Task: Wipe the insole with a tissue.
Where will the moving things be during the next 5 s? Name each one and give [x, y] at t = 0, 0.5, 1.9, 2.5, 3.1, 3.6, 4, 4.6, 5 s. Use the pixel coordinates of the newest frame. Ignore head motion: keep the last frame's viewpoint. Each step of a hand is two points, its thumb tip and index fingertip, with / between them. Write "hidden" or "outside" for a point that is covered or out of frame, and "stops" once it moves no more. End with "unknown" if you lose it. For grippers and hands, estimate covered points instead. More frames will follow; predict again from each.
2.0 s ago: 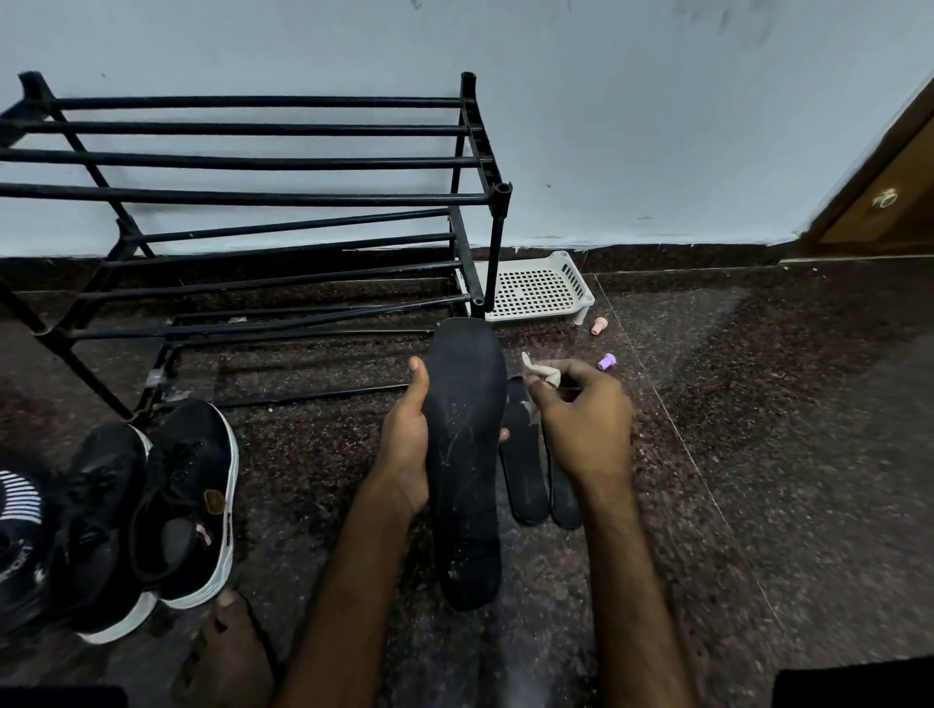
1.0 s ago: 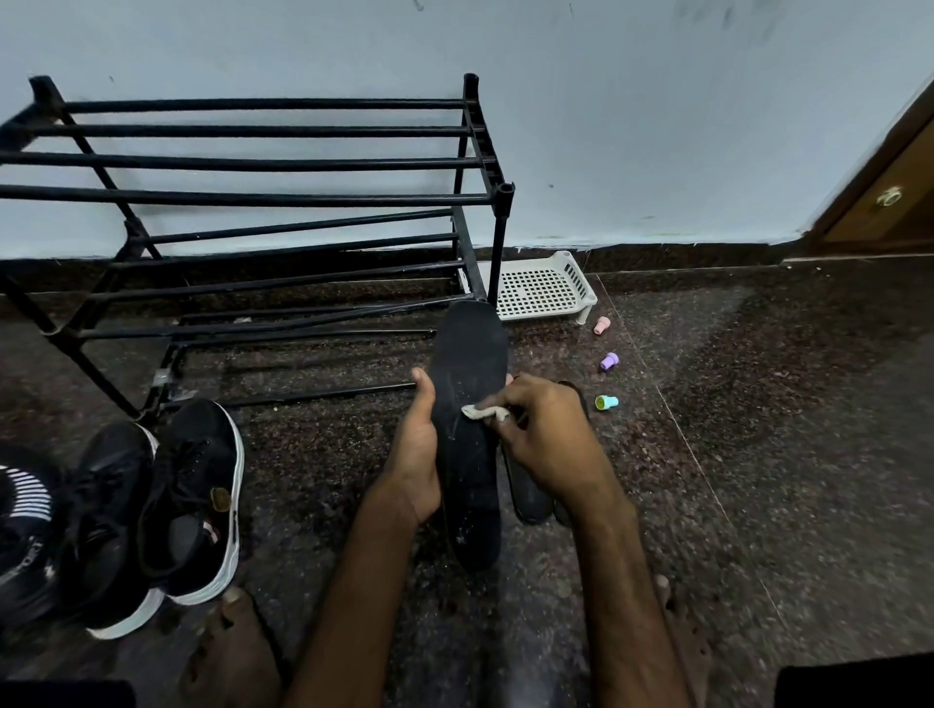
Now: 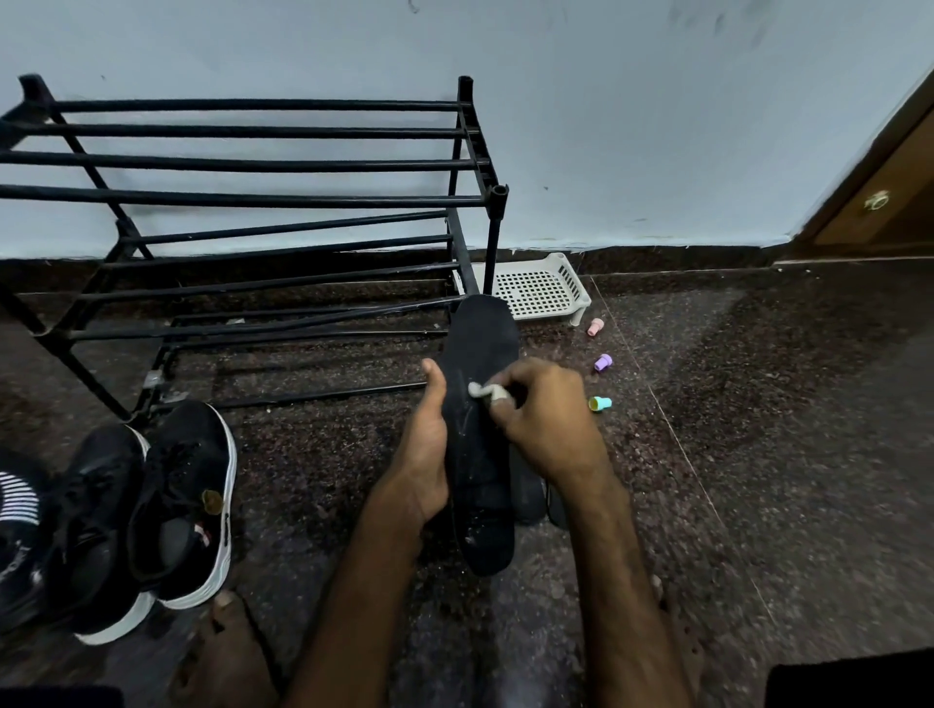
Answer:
black insole: [477, 431] [491, 435] [481, 445] [470, 447] [479, 446] [474, 457] stops
white tissue: [489, 391] [505, 386] [513, 369] [476, 404] [527, 365] [489, 377] [495, 378] [534, 360] [545, 366]
left hand: [433, 362]/[508, 379] [442, 367]/[518, 384] [432, 368]/[513, 393] [420, 363]/[507, 387] [435, 363]/[513, 392] [444, 368]/[524, 400] [443, 367]/[523, 395] [454, 371]/[526, 407] [453, 373]/[525, 402]
right hand: [496, 397]/[486, 390] [511, 392]/[501, 384] [520, 375]/[512, 363] [483, 405]/[468, 396] [530, 372]/[523, 361] [496, 378]/[483, 369] [500, 380]/[488, 369] [541, 366]/[533, 356] [553, 373]/[544, 362]

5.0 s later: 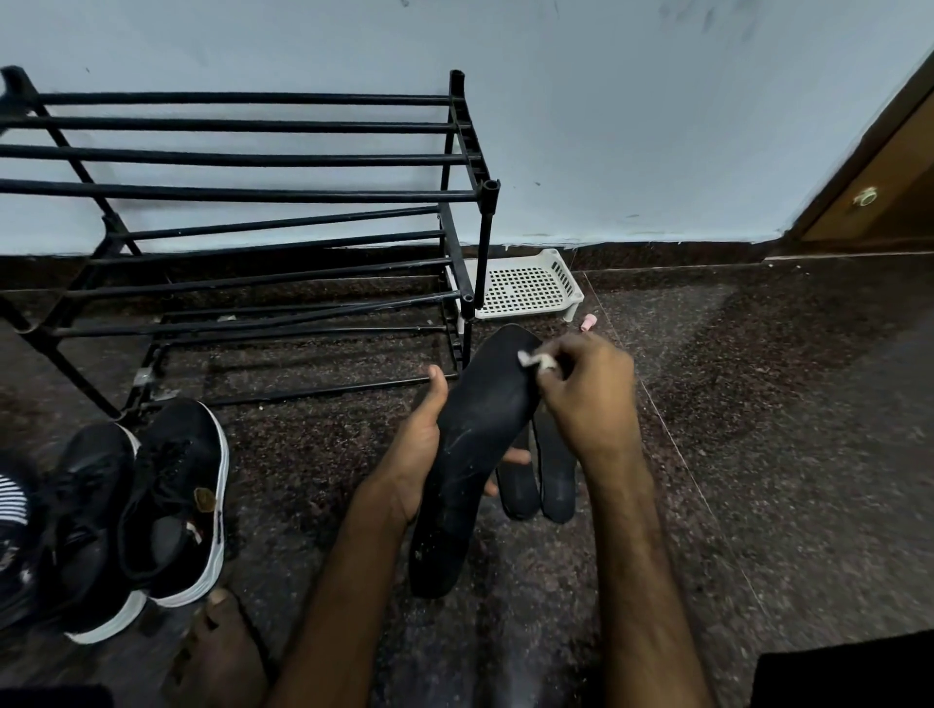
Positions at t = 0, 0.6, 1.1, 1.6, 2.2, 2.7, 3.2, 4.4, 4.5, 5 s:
black insole: [468, 453] [469, 445] [464, 442] [466, 447] [472, 423] [462, 402] [455, 400] stops
white tissue: [537, 361] [516, 389] [530, 372] [524, 400] [500, 398] [494, 387] [481, 383] [478, 394] [480, 383] [456, 411]
left hand: [445, 368]/[517, 397] [444, 360]/[516, 389] [427, 366]/[497, 387] [424, 368]/[506, 401] [439, 368]/[499, 395] [415, 357]/[484, 377] [415, 358]/[484, 373] [404, 363]/[473, 376] [404, 361]/[470, 374] [414, 370]/[476, 377]
right hand: [545, 368]/[536, 357] [521, 394]/[513, 390] [524, 377]/[522, 366] [501, 391]/[513, 387] [499, 400]/[493, 395] [497, 390]/[497, 384] [481, 387]/[479, 384] [477, 395]/[477, 397] [484, 387]/[477, 385] [451, 410]/[452, 411]

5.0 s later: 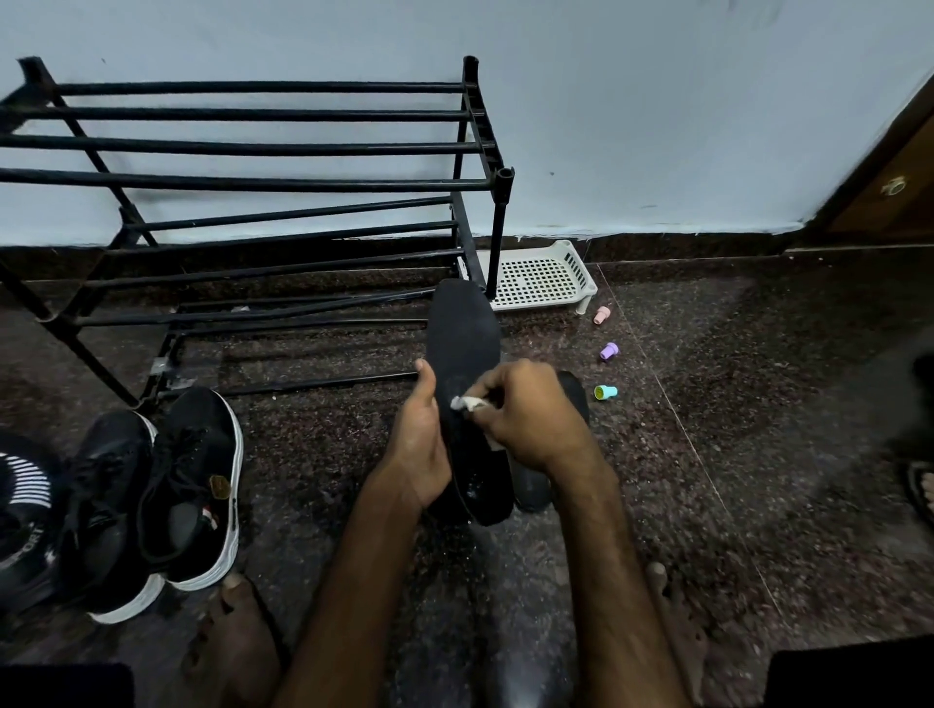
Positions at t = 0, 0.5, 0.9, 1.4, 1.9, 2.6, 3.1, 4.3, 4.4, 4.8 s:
black insole: [466, 394] [465, 401] [449, 383] [457, 397] [449, 381] [445, 377] [448, 400] [444, 396] [453, 399] [464, 401]
white tissue: [468, 403] [467, 377] [445, 401] [475, 378] [446, 393] [441, 394] [465, 397] [461, 410] [476, 385] [482, 372]
left hand: [426, 361]/[488, 369] [431, 362]/[494, 375] [406, 355]/[476, 369] [403, 357]/[472, 366] [400, 356]/[475, 366] [401, 353]/[474, 369] [389, 356]/[463, 359] [380, 356]/[468, 366] [390, 353]/[474, 363] [429, 356]/[486, 367]
right hand: [463, 401]/[464, 402] [469, 377]/[458, 372] [452, 403]/[436, 398] [473, 378]/[466, 376] [446, 394]/[438, 389] [444, 398]/[431, 388] [462, 397]/[456, 395] [452, 413]/[448, 409] [471, 387]/[461, 382] [485, 373]/[475, 365]

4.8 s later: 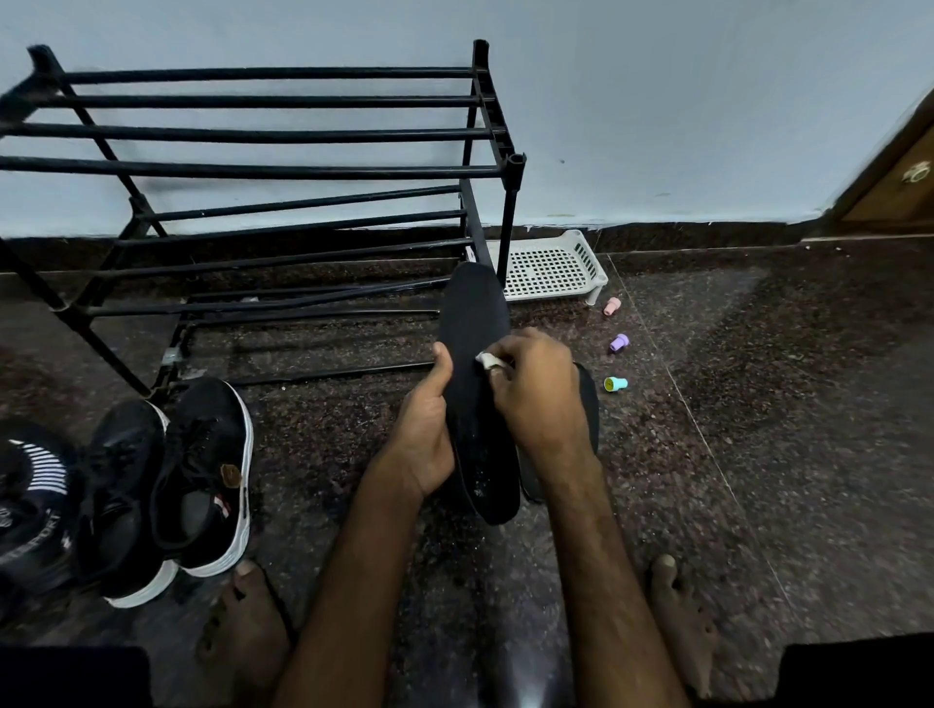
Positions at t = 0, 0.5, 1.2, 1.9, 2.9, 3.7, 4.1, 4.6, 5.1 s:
black insole: [473, 391] [476, 403] [439, 391] [443, 365] [459, 347] [415, 368] [396, 364] [388, 358] [384, 350]
white tissue: [492, 362] [510, 344] [480, 404] [480, 381] [465, 371] [490, 386] [456, 415] [429, 421] [455, 399]
left hand: [439, 345]/[496, 357] [444, 352]/[497, 367] [396, 348]/[469, 354] [402, 352]/[495, 348] [414, 342]/[497, 349] [397, 343]/[459, 353] [370, 344]/[443, 333] [353, 345]/[434, 322] [352, 341]/[433, 315]
right hand: [495, 363]/[485, 355] [512, 346]/[504, 333] [460, 409]/[462, 403] [475, 379]/[475, 378] [468, 371]/[457, 365] [472, 389]/[478, 388] [453, 414]/[442, 418] [415, 419]/[416, 424] [443, 399]/[441, 402]

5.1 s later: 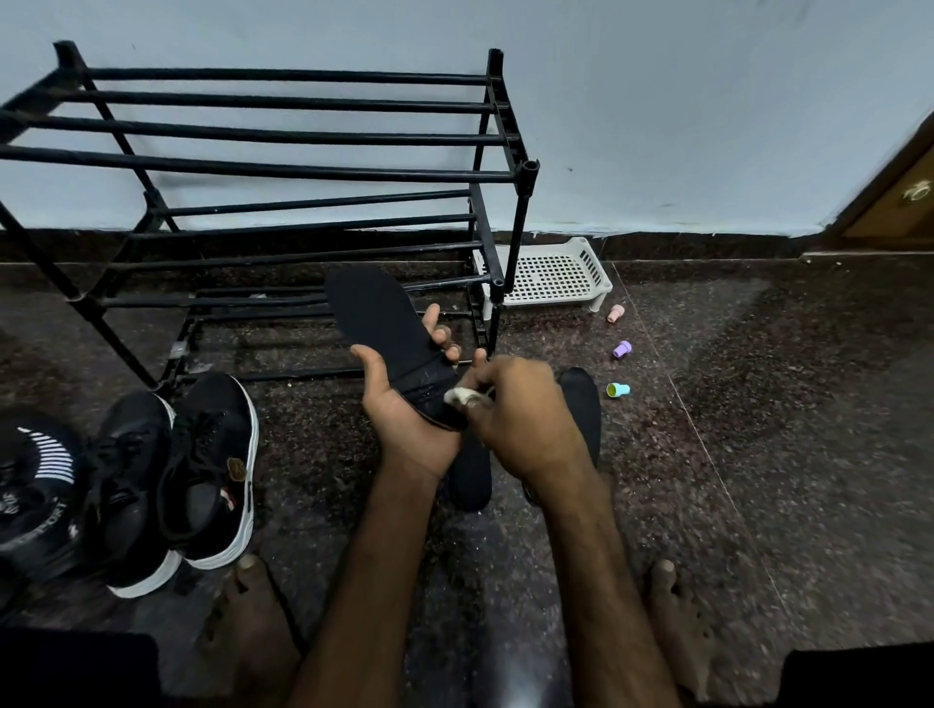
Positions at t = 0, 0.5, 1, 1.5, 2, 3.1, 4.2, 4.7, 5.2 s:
black insole: [397, 347] [392, 325] [398, 340] [401, 332] [417, 359] [431, 336] [418, 346] [417, 338] [410, 330]
white tissue: [466, 397] [457, 400] [457, 383] [440, 394] [460, 369] [469, 378] [492, 387] [501, 405] [475, 403]
left hand: [367, 337]/[445, 315] [369, 329]/[449, 307] [364, 335]/[449, 311] [366, 345]/[457, 314] [370, 347]/[453, 321] [393, 341]/[471, 318] [396, 336]/[438, 320] [435, 358]/[445, 335] [426, 348]/[442, 330]
right hand: [454, 397]/[452, 399] [450, 396]/[447, 397] [453, 385]/[442, 379] [435, 393]/[424, 387] [460, 369]/[451, 360] [465, 377]/[456, 369] [482, 380]/[480, 369] [487, 388]/[487, 382] [469, 389]/[467, 379]

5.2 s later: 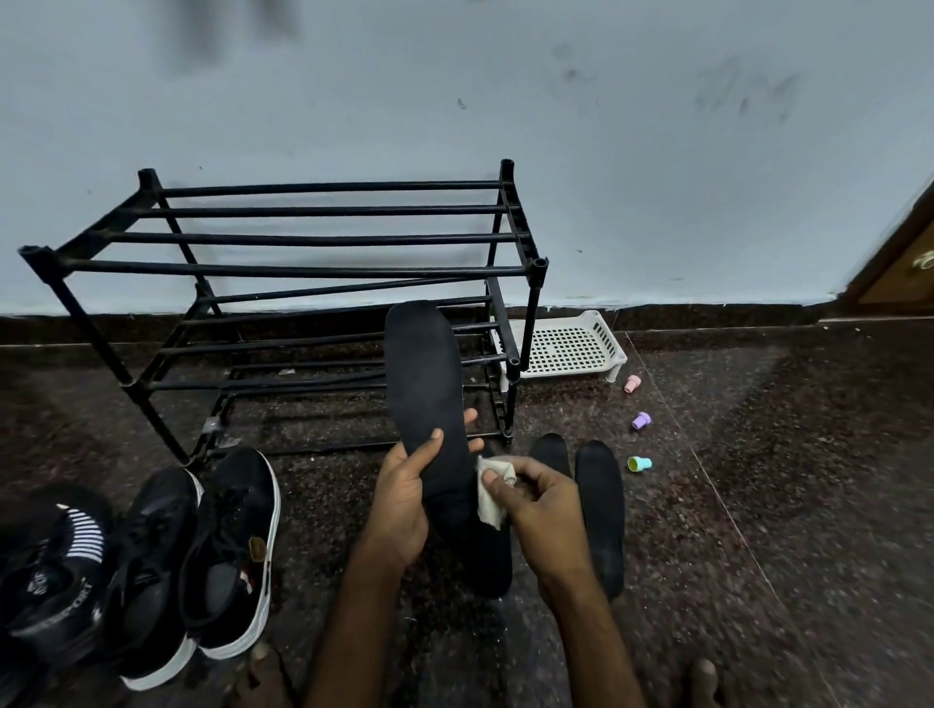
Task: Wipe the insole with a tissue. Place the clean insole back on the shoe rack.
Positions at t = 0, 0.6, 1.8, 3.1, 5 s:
black insole: [430, 415] [477, 437] [464, 451] [417, 526] [435, 485]
white tissue: [493, 488] [524, 407] [531, 443] [493, 557] [571, 358]
left hand: [445, 433]/[461, 413] [477, 460]/[484, 439] [455, 439]/[479, 437] [409, 522]/[401, 521] [549, 401]/[549, 393]
right hand: [487, 473]/[485, 463] [538, 421]/[527, 395] [529, 434]/[526, 425] [500, 557]/[499, 541] [578, 359]/[581, 344]

